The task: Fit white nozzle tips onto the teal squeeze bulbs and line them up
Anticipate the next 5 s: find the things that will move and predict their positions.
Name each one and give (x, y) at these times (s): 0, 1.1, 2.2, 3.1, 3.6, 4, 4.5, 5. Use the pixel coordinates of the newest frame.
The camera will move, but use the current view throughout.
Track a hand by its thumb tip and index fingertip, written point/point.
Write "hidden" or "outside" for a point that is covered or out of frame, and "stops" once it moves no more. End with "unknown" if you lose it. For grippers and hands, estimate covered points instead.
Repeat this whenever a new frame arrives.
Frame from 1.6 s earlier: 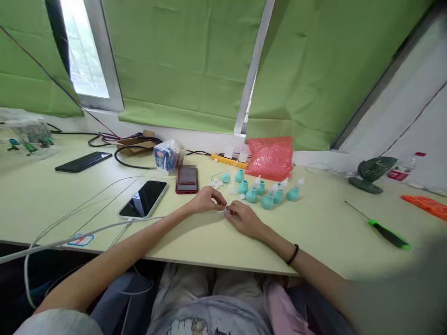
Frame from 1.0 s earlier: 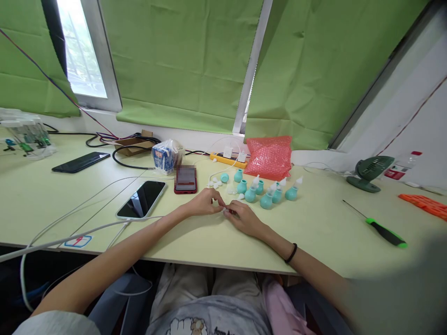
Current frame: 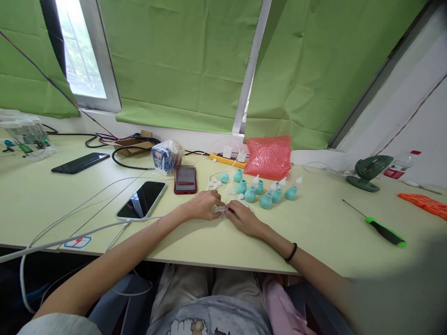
teal squeeze bulb: (242, 187) (242, 187) (242, 187) (215, 208) (217, 210) (214, 213) (217, 218) (220, 219)
clear plastic nozzle collar: (224, 209) (223, 210) (225, 208) (235, 202) (233, 206) (230, 212) stops
left hand: (220, 213)/(223, 209) (223, 215)/(224, 211) (225, 187)/(232, 182) (219, 212)/(222, 205) (227, 218)/(224, 210) (225, 219)/(221, 213) (224, 220)/(224, 214) (226, 220)/(226, 213)
right hand: (227, 212)/(225, 213) (226, 215)/(224, 214) (228, 212)/(228, 208) (238, 204)/(238, 203) (236, 211)/(231, 205) (233, 217)/(228, 209) (232, 221)/(226, 215) (233, 215)/(227, 212)

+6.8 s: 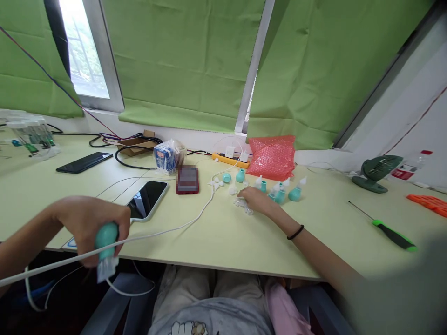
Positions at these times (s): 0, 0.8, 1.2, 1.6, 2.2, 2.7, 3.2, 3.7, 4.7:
teal squeeze bulb: (106, 240) (220, 207) (219, 207) (220, 207) (218, 208) (219, 212) (219, 214) (219, 211) (304, 210)
clear plastic nozzle collar: (107, 268) (230, 205) (229, 205) (229, 206) (229, 207) (228, 212) (229, 214) (229, 210) (309, 197)
white nozzle tip: (236, 196) (237, 221) (236, 206) (234, 206) (235, 207) (235, 214) (235, 215) (234, 211) (311, 190)
left hand: (119, 228)/(118, 222) (226, 212)/(226, 205) (227, 211)/(226, 206) (225, 211)/(226, 205) (229, 214)/(228, 206) (230, 218)/(230, 210) (231, 218)/(231, 212) (231, 216)/(230, 208) (210, 178)/(211, 175)
right hand: (247, 199)/(239, 199) (236, 223)/(234, 220) (244, 207)/(242, 203) (239, 209)/(239, 205) (241, 212)/(241, 206) (242, 216)/(241, 211) (242, 216)/(241, 211) (240, 212)/(240, 206) (306, 184)/(311, 189)

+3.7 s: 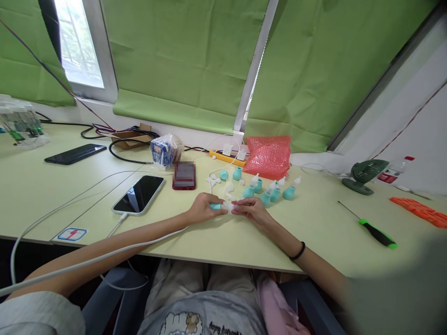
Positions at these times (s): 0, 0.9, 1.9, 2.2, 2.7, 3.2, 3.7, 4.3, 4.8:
teal squeeze bulb: (216, 207) (298, 207) (292, 203) stops
clear plastic nozzle collar: (226, 207) (303, 195) (299, 194) stops
white nozzle tip: (231, 207) (306, 189) stops
clear plastic nozzle collar: hidden hidden (232, 195) (233, 196) (243, 194) (232, 199) stops
left hand: (228, 212)/(227, 205) (208, 174)/(209, 171) (224, 192)/(232, 192) (229, 211)/(228, 211) (235, 208)/(234, 206) (228, 198)/(229, 193) (229, 199)/(231, 193) stops
right hand: (237, 208)/(237, 203) (301, 183)/(305, 188) (233, 201)/(231, 198) (234, 201)/(230, 197) (242, 193)/(239, 188) (234, 198)/(233, 198) stops

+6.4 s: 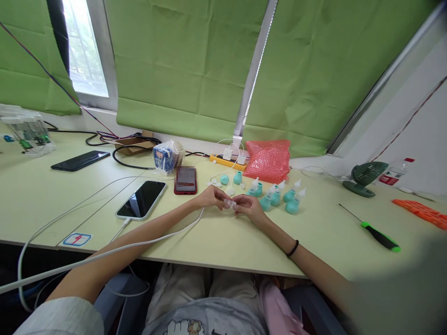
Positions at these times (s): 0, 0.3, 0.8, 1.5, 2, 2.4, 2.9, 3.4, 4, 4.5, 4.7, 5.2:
teal squeeze bulb: (224, 180) (224, 180) (224, 180) (226, 179) (226, 176) (220, 198) (220, 204) (221, 204) (223, 209) (222, 207) (209, 184) (205, 187)
clear plastic nozzle collar: (230, 204) (231, 204) (232, 203) (234, 202) (233, 203) (234, 200) (236, 204) (235, 207) (236, 209) (235, 208) (221, 180) (212, 179)
left hand: (229, 208)/(233, 202) (228, 207)/(233, 201) (230, 208)/(235, 200) (229, 187)/(231, 177) (228, 181)/(228, 174) (221, 191)/(225, 197) (230, 205)/(228, 205) (229, 212)/(228, 206) (231, 215)/(231, 207) (230, 212)/(231, 206) (219, 185)/(217, 186) (214, 179)/(214, 184)
right hand: (234, 207)/(232, 202) (234, 206)/(233, 201) (235, 206)/(234, 201) (236, 202)/(235, 200) (233, 204)/(231, 206) (233, 205)/(232, 200) (234, 209)/(235, 201) (235, 211)/(236, 205) (235, 209)/(236, 209) (235, 204)/(233, 209) (231, 191)/(228, 193) (218, 192)/(215, 189)

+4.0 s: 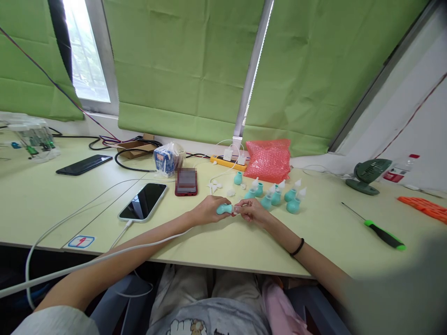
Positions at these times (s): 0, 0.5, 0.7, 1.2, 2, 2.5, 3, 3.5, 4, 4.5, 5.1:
teal squeeze bulb: (223, 209) (222, 207) (209, 186) (204, 188) (215, 203) (217, 202) (219, 204) (235, 208) (297, 214) stops
clear plastic nozzle collar: (236, 209) (234, 208) (220, 181) (211, 180) (226, 201) (228, 205) (229, 205) (247, 198) (301, 203) (305, 205) (305, 205)
white nozzle tip: hidden hidden hidden (217, 188) (232, 202) (234, 205) (235, 205) (254, 194) (304, 197) (310, 200) (310, 200)
left hand: (231, 215)/(231, 208) (230, 213)/(232, 206) (218, 186)/(217, 187) (213, 180)/(213, 185) (227, 205)/(229, 205) (228, 209)/(232, 205) (232, 210)/(234, 205) (230, 194)/(235, 189) (216, 186)/(216, 182) (211, 194)/(212, 192) (220, 200)/(221, 201)
right hand: (235, 210)/(236, 210) (235, 204)/(233, 209) (231, 192)/(228, 193) (218, 193)/(215, 190) (237, 202)/(235, 201) (239, 206)/(234, 206) (240, 205)/(236, 206) (257, 192)/(256, 194) (305, 193)/(307, 198) (309, 187)/(315, 188) (234, 196)/(226, 194)

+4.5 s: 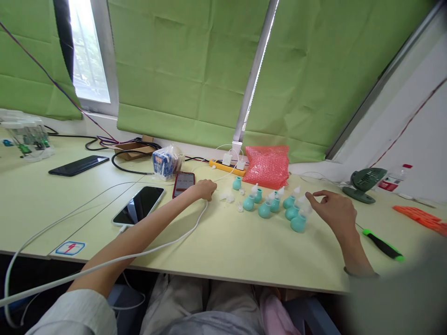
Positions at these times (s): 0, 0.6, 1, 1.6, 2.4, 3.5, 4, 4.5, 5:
clear plastic nozzle collar: (230, 198) (225, 197) (223, 206) (222, 219) stops
left hand: (209, 200)/(211, 197) (219, 206)/(220, 207) (217, 208)/(219, 210) (218, 212)/(220, 212) (220, 218)/(224, 213) (222, 217)/(225, 214) stops
right hand: (309, 195)/(315, 196) (233, 202)/(225, 200) (224, 210)/(222, 204) (228, 227)/(221, 218) (224, 224)/(222, 222) (226, 222)/(223, 219) (226, 222)/(223, 217) stops

